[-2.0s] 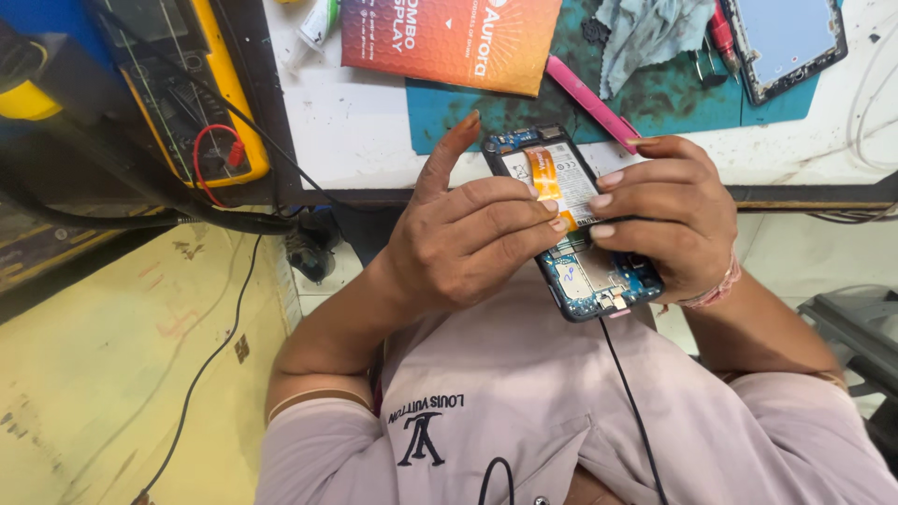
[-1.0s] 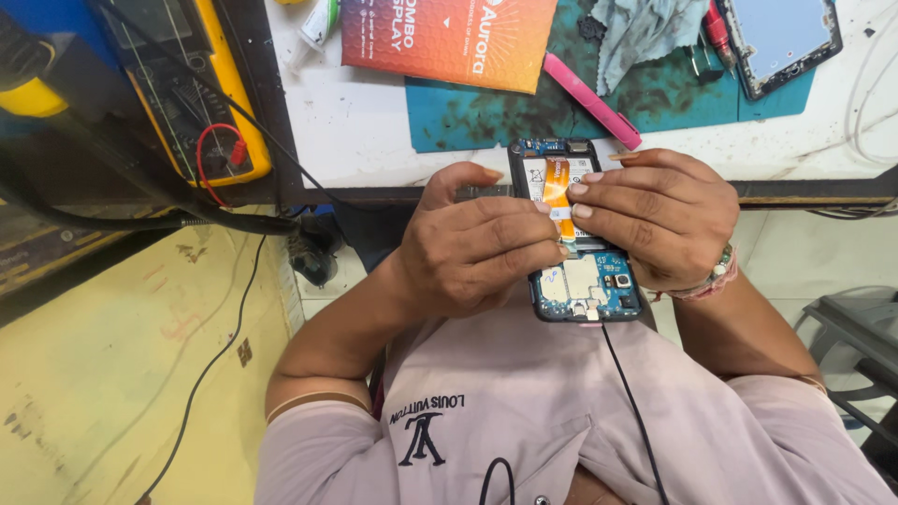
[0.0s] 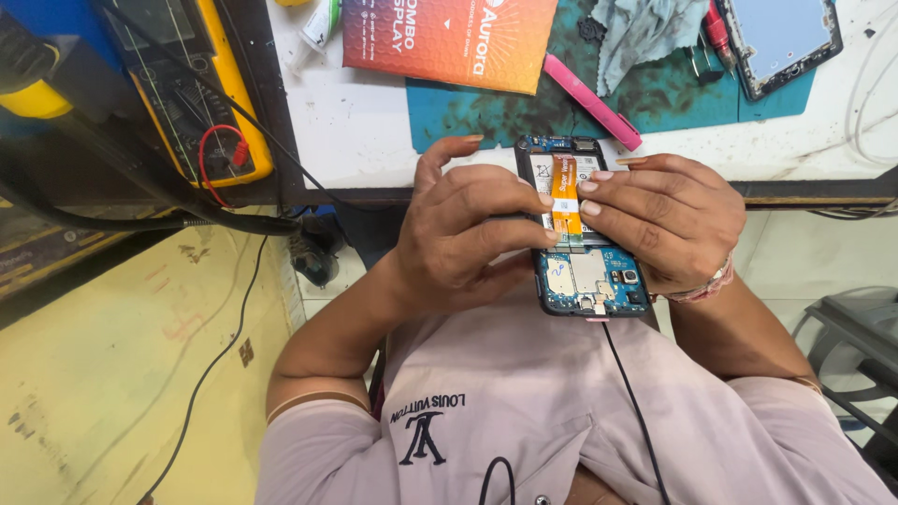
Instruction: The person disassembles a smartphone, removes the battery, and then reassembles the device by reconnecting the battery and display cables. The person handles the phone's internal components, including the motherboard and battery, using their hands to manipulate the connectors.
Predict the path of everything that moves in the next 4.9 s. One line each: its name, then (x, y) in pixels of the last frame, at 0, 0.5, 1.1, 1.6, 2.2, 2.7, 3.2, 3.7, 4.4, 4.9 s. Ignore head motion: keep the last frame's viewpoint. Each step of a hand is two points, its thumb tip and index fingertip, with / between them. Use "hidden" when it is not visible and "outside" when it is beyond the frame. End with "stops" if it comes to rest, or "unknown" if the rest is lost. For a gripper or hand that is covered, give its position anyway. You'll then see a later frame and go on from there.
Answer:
opened black smartphone: (579, 226) (576, 227) (574, 226) (578, 215) (553, 220) (519, 178) (527, 195) stops
left hand: (547, 262)/(549, 240) (535, 250)/(546, 247) (547, 262)/(548, 236) (545, 242)/(555, 245) (543, 239)/(535, 226) (520, 157)/(520, 140) (525, 166)/(530, 150) (528, 163)/(535, 153) stops
right hand: (584, 228)/(585, 203) (591, 227)/(583, 204) (594, 227)/(583, 203) (599, 207)/(586, 195) (580, 214)/(594, 177) (552, 222)/(558, 195) (574, 202)/(564, 191) (573, 197)/(567, 192) stops

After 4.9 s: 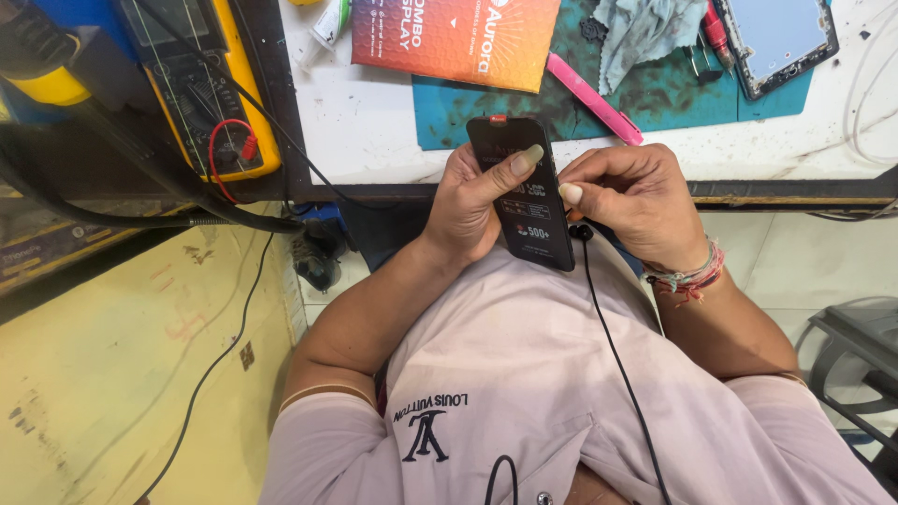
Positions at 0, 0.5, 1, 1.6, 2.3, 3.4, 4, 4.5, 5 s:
opened black smartphone: (522, 192) (524, 192) (524, 192) (523, 194) (524, 195) (523, 197) (523, 197) (525, 197) (523, 170)
left hand: (526, 157)/(534, 152) (526, 158)/(534, 151) (527, 156)/(535, 152) (529, 157)/(535, 150) (529, 158)/(538, 151) (530, 162)/(537, 155) (531, 162)/(537, 155) (533, 163)/(539, 157) (517, 130)/(519, 110)
right hand: (569, 190)/(562, 188) (570, 191)/(563, 188) (570, 189)/(563, 187) (570, 191)/(563, 190) (572, 192)/(564, 191) (571, 194)/(563, 194) (571, 194)/(564, 193) (573, 195)/(566, 195) (574, 186)/(561, 164)

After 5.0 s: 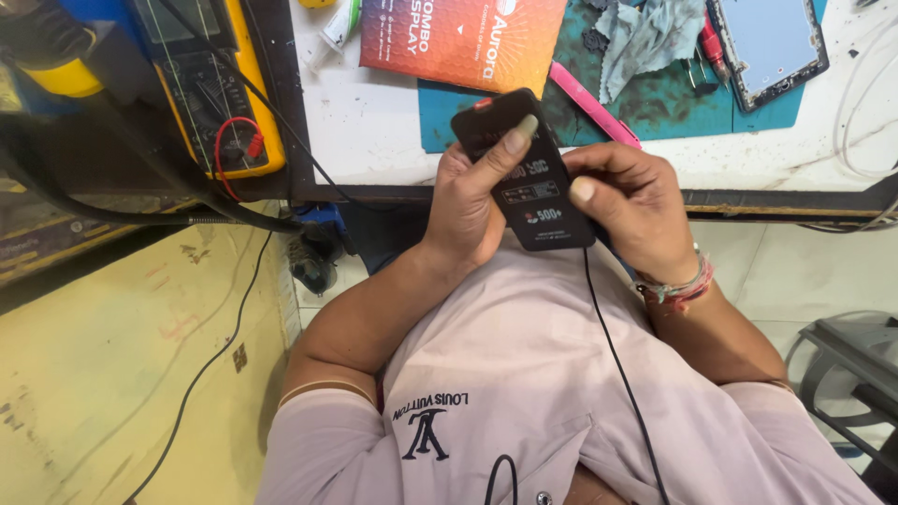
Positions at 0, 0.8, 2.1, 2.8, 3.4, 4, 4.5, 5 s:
opened black smartphone: (523, 173) (580, 174) (554, 166) (575, 239) (576, 248) stops
left hand: (519, 133)/(521, 113) (528, 211)/(532, 217) (527, 177)/(514, 161) (538, 223)/(531, 207) (542, 234)/(535, 215) stops
right hand: (574, 189)/(561, 168) (623, 190)/(611, 189) (588, 181)/(608, 179) (571, 203)/(558, 215) (576, 213)/(572, 225) (558, 215)/(552, 227) (567, 215)/(561, 226) (579, 216)/(572, 224)

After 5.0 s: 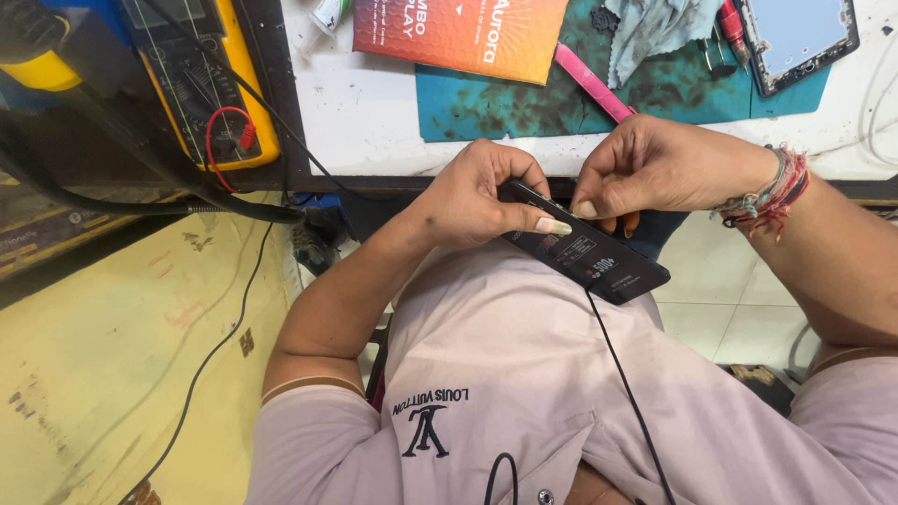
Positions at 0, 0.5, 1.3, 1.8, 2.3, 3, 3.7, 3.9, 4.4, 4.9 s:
opened black smartphone: (581, 244) (583, 246) (584, 246) (584, 245) (584, 245) (583, 247) (560, 168) (567, 106) (484, 126) (491, 129)
left hand: (550, 229)/(543, 212) (551, 230)/(543, 214) (553, 230)/(545, 212) (552, 229)/(545, 213) (553, 230)/(544, 213) (552, 231)/(544, 214) (532, 138)/(529, 122) (518, 125)/(520, 53) (396, 102)/(541, 70) (408, 87)/(554, 75)

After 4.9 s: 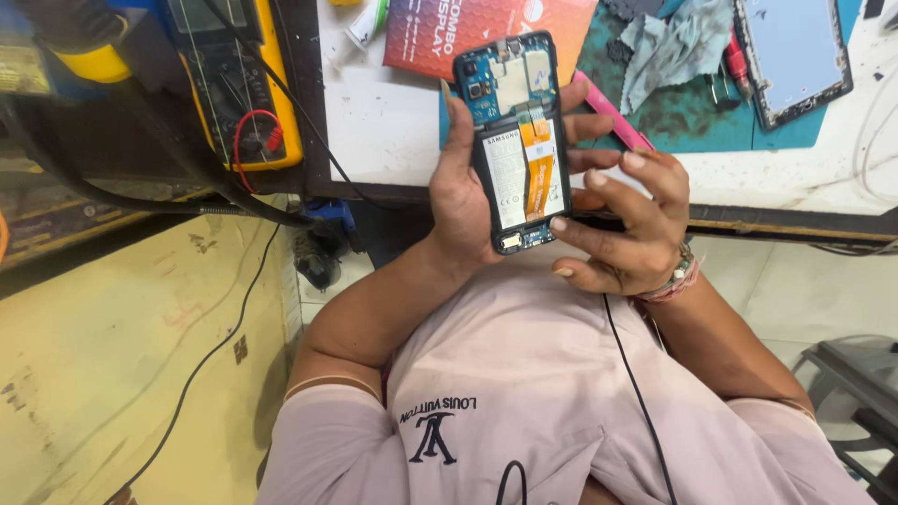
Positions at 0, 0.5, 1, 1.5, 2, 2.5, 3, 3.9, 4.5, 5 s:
opened black smartphone: (512, 143) (551, 183) (547, 191) (572, 205) (571, 208) (570, 206) (570, 208) (535, 144) (546, 84) (533, 82)
left hand: (436, 101)/(574, 96) (484, 126)/(596, 124) (489, 139)/(600, 156) (579, 241)/(607, 187) (572, 246)/(596, 207) (578, 240)/(603, 220) (581, 238)/(607, 214) (499, 148)/(529, 82) (546, 116)/(575, 119) (524, 107)/(562, 125)
right hand: (549, 275)/(555, 222) (617, 281)/(569, 158) (625, 234)/(575, 170) (644, 194)/(671, 166) (608, 209)/(645, 185) (601, 206)/(624, 194) (619, 185)/(653, 157) (564, 205)/(590, 162) unknown

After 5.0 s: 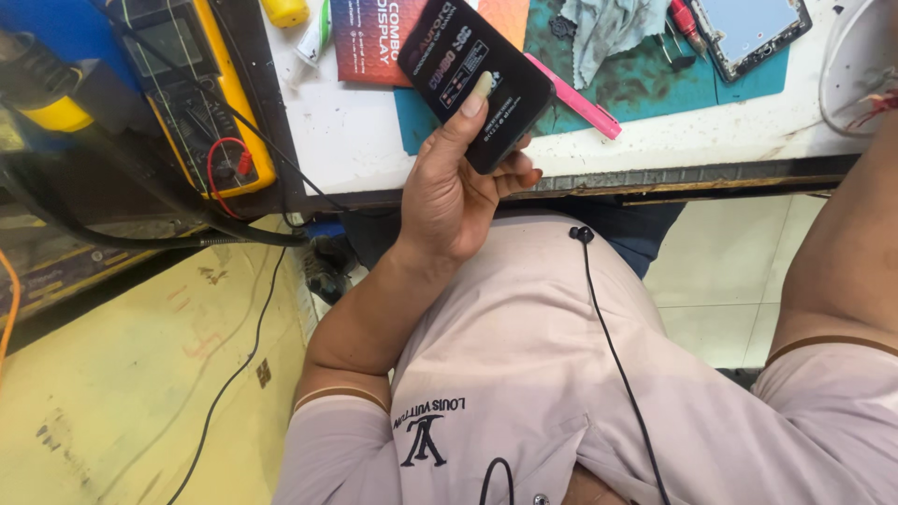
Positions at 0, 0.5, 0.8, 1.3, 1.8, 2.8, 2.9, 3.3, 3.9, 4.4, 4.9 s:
opened black smartphone: (476, 77) (461, 72) (462, 73) (459, 77) (457, 77) (501, 86) (497, 85) (493, 91) (487, 91) (505, 87) (519, 74)
white charging cable: (816, 106) (798, 119) (781, 130) (758, 130) (766, 132) (756, 159) (745, 165) (726, 185) (707, 198) (715, 189) (726, 160)
left hand: (470, 104)/(513, 116) (487, 106)/(512, 102) (497, 112)/(516, 99) (494, 114)/(514, 101) (503, 115)/(522, 113) (541, 142)/(543, 122) (530, 139)/(523, 115) (455, 68)/(469, 51) (435, 82)/(446, 59) (457, 84)/(466, 61) (463, 69)/(469, 52)

